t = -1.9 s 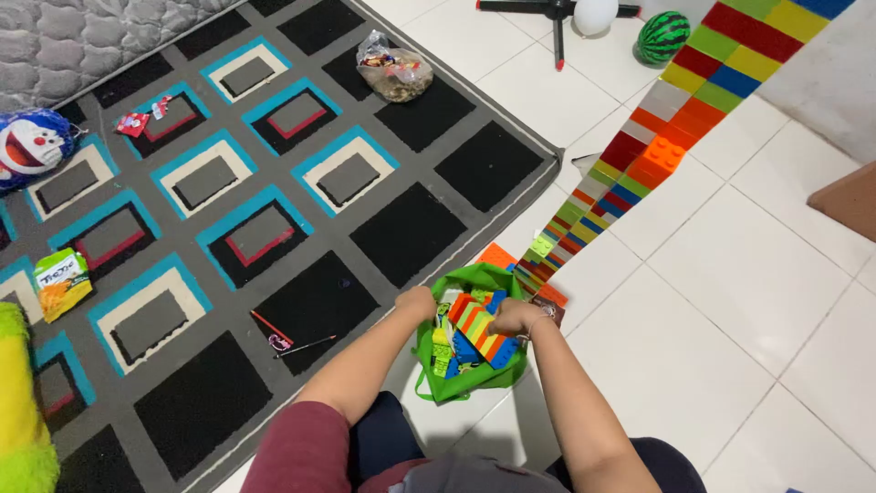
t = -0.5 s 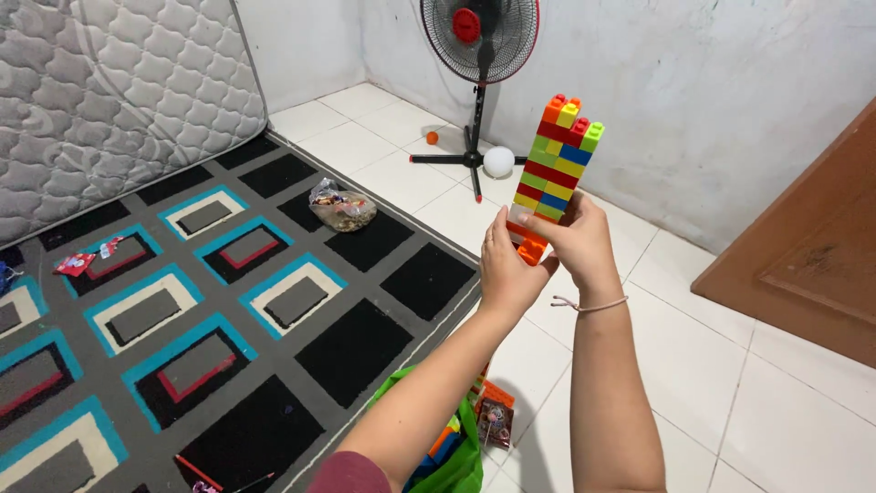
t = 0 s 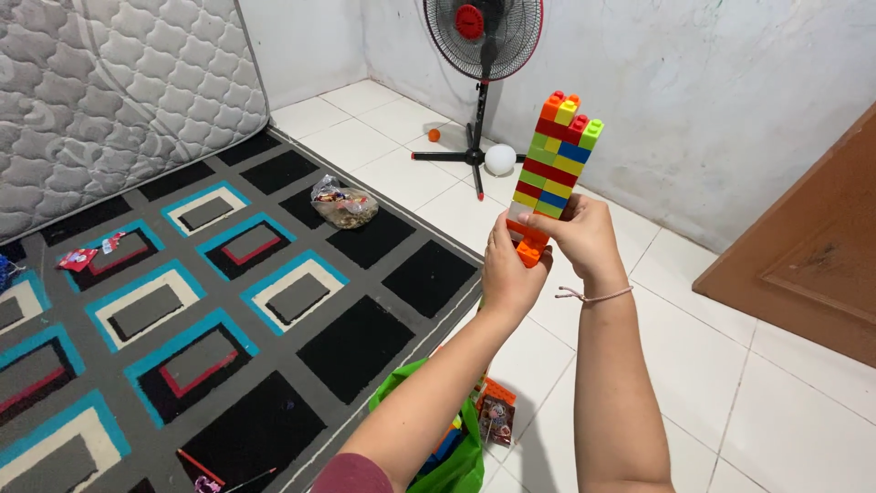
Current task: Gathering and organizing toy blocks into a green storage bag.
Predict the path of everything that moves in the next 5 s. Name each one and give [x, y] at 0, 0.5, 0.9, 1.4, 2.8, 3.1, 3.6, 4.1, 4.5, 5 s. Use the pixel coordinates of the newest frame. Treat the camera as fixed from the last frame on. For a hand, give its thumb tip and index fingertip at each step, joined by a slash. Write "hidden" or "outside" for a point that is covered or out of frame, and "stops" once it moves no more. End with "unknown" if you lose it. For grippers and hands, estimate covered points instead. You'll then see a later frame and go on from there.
green fabric storage bag: [441, 441] [441, 441] [441, 441] [441, 441] [407, 435] [404, 431] [414, 449] stops
wide block stack with red, yellow and lime top: [556, 159] [556, 160] [572, 153] [535, 206] [389, 407] stops
block stack with two orange top bricks: [528, 244] [527, 245] [533, 244] hidden [511, 260] [511, 260] [511, 260] [511, 260] [514, 272] [513, 268]
left hand: [548, 252]/[505, 209] [547, 254]/[505, 212] [551, 257]/[510, 215] [513, 311]/[490, 274] [362, 385]/[360, 386] [355, 382]/[350, 380] [364, 403]/[359, 401] [475, 342]/[446, 297] [524, 340]/[479, 282] [510, 336]/[481, 292]
right hand: [525, 215]/[533, 199] [524, 217]/[532, 198] [535, 212]/[541, 196] [487, 286]/[490, 260] [457, 471]/[455, 464] [468, 479]/[460, 462] outside/[469, 485] [487, 327]/[508, 322] [486, 306]/[516, 265] [488, 295]/[509, 268]

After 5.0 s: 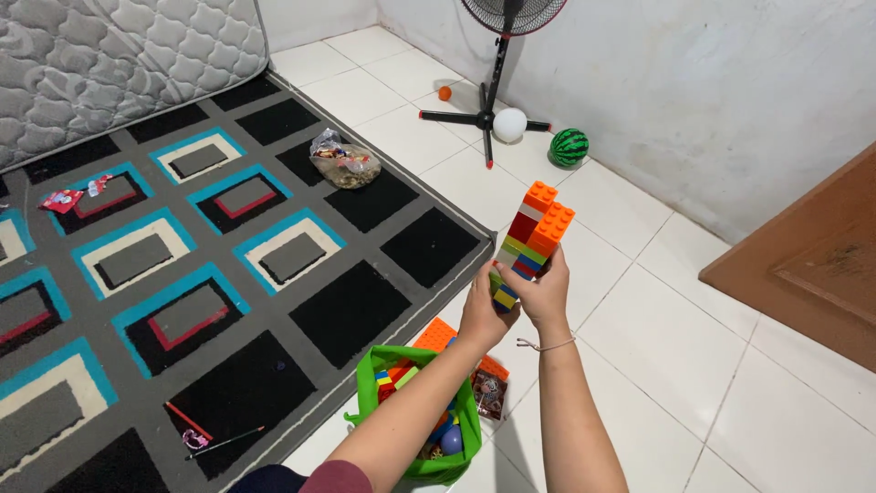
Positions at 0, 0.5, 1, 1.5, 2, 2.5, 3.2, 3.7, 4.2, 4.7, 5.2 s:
green fabric storage bag: [422, 414] [422, 414] [422, 414] [414, 400] [402, 410] [413, 411] [413, 411] [413, 411] [413, 411] [413, 411] [399, 403]
block stack with two orange top bricks: [531, 238] [529, 235] [447, 275] [403, 376] [393, 380] [393, 380] [393, 380] [393, 380] [393, 380] [393, 380] hidden
block stack with orange and blue top: [486, 286] [486, 286] [486, 286] [486, 286] [486, 286] [486, 286] [495, 286] [490, 281] [492, 279] [482, 265] [389, 370]
left hand: [518, 307]/[490, 259] [517, 310]/[488, 262] [444, 331]/[423, 280] [379, 351]/[370, 347] [362, 347]/[359, 344] [432, 360]/[423, 327] [489, 343]/[462, 306] [485, 342]/[460, 304] [484, 343]/[460, 305] [460, 346]/[440, 298] [370, 359]/[367, 368]
right hand: [500, 265]/[525, 236] [500, 265]/[521, 238] [432, 311]/[451, 286] [437, 418]/[443, 382] [435, 394]/[452, 397] [477, 366]/[497, 343] [474, 318]/[489, 292] [471, 313]/[484, 291] [475, 311]/[486, 291] [466, 306]/[476, 271] [424, 402]/[422, 374]

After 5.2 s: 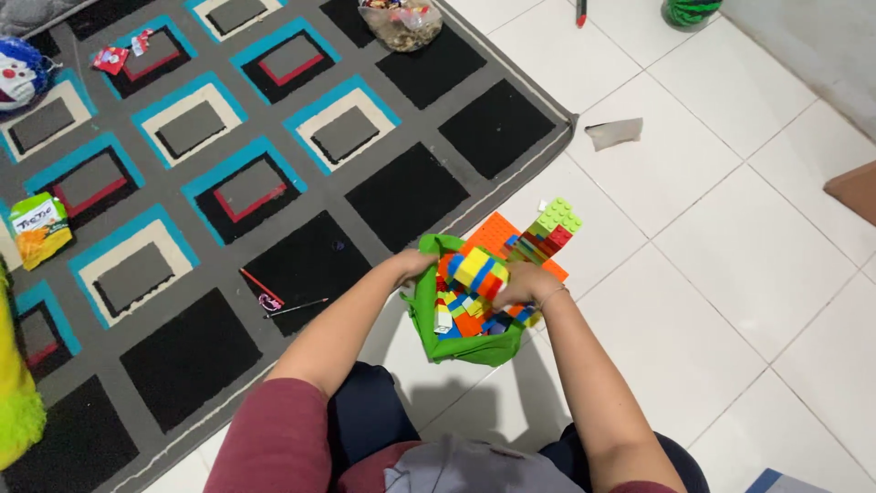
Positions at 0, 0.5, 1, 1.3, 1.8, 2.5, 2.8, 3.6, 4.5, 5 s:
green fabric storage bag: [465, 304] [464, 305] [468, 303] [462, 308] [468, 307] [462, 315] [470, 322] [469, 326] [469, 326] [453, 315]
block stack with orange and blue top: [478, 274] [466, 266] [459, 282] [459, 282] [459, 282] [459, 282] [459, 282] [459, 282] hidden hidden
block stack with lime top and red side: [550, 229] [550, 229] [550, 229] [550, 229] [550, 229] [550, 229] [550, 229] [558, 241] [560, 235] [452, 299]
left hand: [443, 259]/[438, 267] [444, 246]/[446, 239] [442, 258]/[432, 257] [439, 247]/[435, 242] [428, 242]/[429, 240] [426, 244]/[426, 242] [433, 263]/[431, 255] [540, 287]/[523, 254] [509, 287]/[510, 248] [430, 248]/[426, 249]
right hand: [496, 310]/[496, 282] [478, 294]/[509, 274] [479, 287]/[514, 268] [496, 335]/[519, 310] [507, 361]/[513, 353] [517, 378]/[521, 363] [539, 294]/[569, 274] [531, 270]/[555, 246] [527, 266]/[540, 245] [483, 344]/[483, 307]

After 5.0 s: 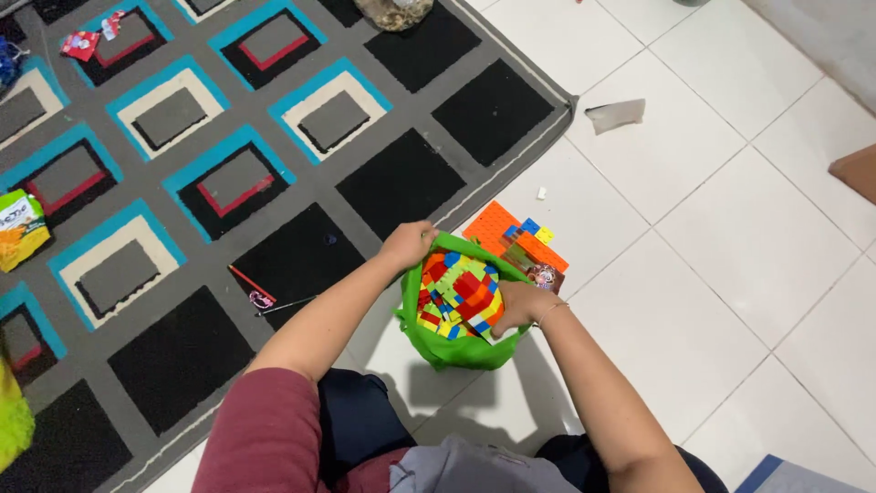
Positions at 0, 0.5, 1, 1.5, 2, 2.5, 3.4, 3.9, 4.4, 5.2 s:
green fabric storage bag: [463, 304] [458, 299] [458, 285] [409, 225] [430, 216] [437, 203] [383, 235] stops
block stack with lime top and red side: [469, 290] [437, 270] [399, 228] stops
short block stack with orange, blue and yellow top: [535, 244] [535, 244] [535, 244] [535, 244] [535, 244] [524, 256] [512, 269] [499, 292] stops
small white block: [541, 193] [541, 193] [541, 193] [541, 193] [541, 193] [541, 193] [541, 193] [529, 196] [517, 200] hidden
left hand: [438, 234]/[434, 234] [411, 222]/[412, 219] [419, 216]/[413, 211] [335, 176]/[331, 176] [391, 207]/[382, 203] [387, 226]/[384, 218] [476, 305]/[477, 256] [468, 262]/[483, 247] [447, 244]/[461, 239] [471, 289]/[474, 251]
right hand: [492, 334]/[492, 296] [440, 309]/[461, 253] [492, 344]/[484, 324] [499, 241]/[482, 237] [501, 187]/[486, 179] [491, 176]/[483, 170] [508, 308]/[500, 250] [500, 252]/[496, 230] [484, 215]/[493, 200] [526, 326]/[518, 261]

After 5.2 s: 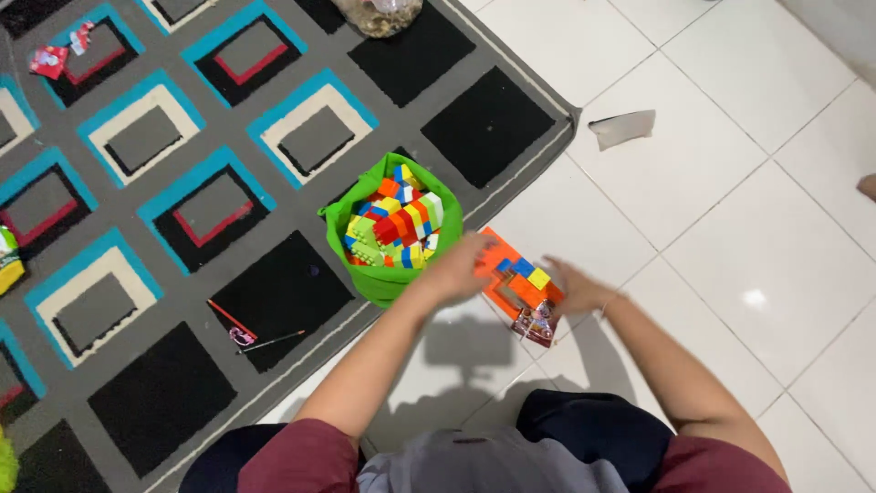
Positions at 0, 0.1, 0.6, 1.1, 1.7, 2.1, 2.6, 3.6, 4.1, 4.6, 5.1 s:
green fabric storage bag: [393, 230] [393, 230] [393, 230] [393, 230] [393, 230] [421, 201] [420, 196] [390, 211] stops
short block stack with orange, blue and yellow top: [523, 282] [529, 286] [536, 287] [536, 279] [552, 256] [475, 197] [434, 218] [420, 240] stops
block stack with blue, lime, yellow and white top: hidden hidden hidden hidden [519, 290] [527, 268] [527, 268] [509, 261] [506, 263] [505, 262] [519, 238]
left hand: [492, 281]/[494, 243] [500, 308]/[512, 258] [513, 314]/[513, 269] [521, 306]/[512, 266] [517, 326]/[514, 275] [431, 265]/[437, 230] [446, 267]/[438, 259] [501, 300]/[481, 260] [497, 299]/[487, 266] [501, 303]/[491, 267] [507, 295]/[476, 260]
right hand: [550, 319]/[540, 254] [528, 341]/[530, 273] [513, 311]/[533, 267] [517, 299]/[530, 267] [530, 275]/[548, 241] [477, 218]/[478, 179] [452, 249]/[448, 204] [505, 290]/[539, 242] [492, 281]/[514, 249] [492, 284]/[507, 260] [506, 262]/[525, 241]

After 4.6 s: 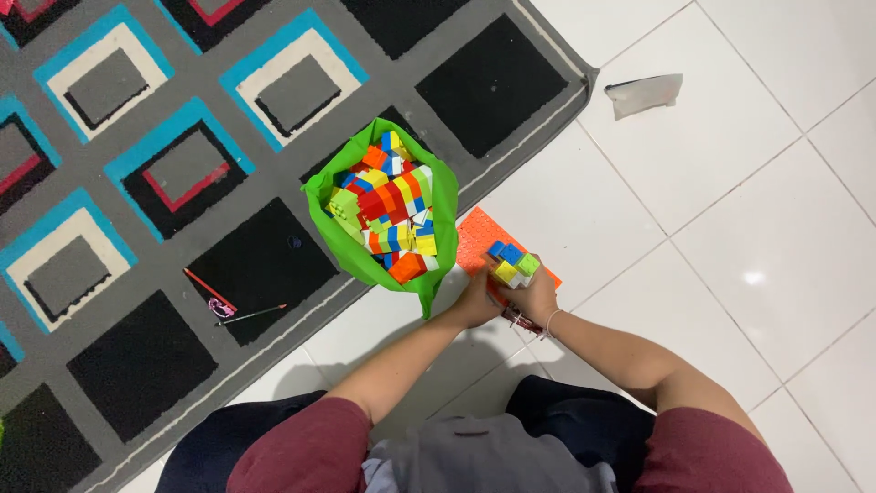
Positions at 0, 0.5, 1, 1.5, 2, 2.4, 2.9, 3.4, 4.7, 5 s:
green fabric storage bag: [383, 211] [383, 211] [415, 212] [425, 214] [426, 210] [428, 210] [429, 207] stops
block stack with blue, lime, yellow and white top: [512, 268] [530, 253] [438, 241] [352, 278] [319, 273] stops
left hand: [505, 304]/[497, 264] [512, 297]/[481, 256] [393, 284]/[406, 253] [393, 278]/[402, 272] [401, 272]/[400, 262] [405, 269]/[398, 260] [404, 262]/[394, 254] [379, 256]/[373, 238] [338, 204]/[333, 192] [334, 206]/[329, 200]
right hand: [496, 287]/[515, 260] [514, 267]/[536, 243] [474, 240]/[476, 197] [424, 247]/[424, 205] [464, 201]/[471, 179] [455, 232]/[475, 214] [497, 190]/[503, 215] [509, 184]/[513, 190] [509, 175]/[507, 177] [521, 170]/[515, 176]

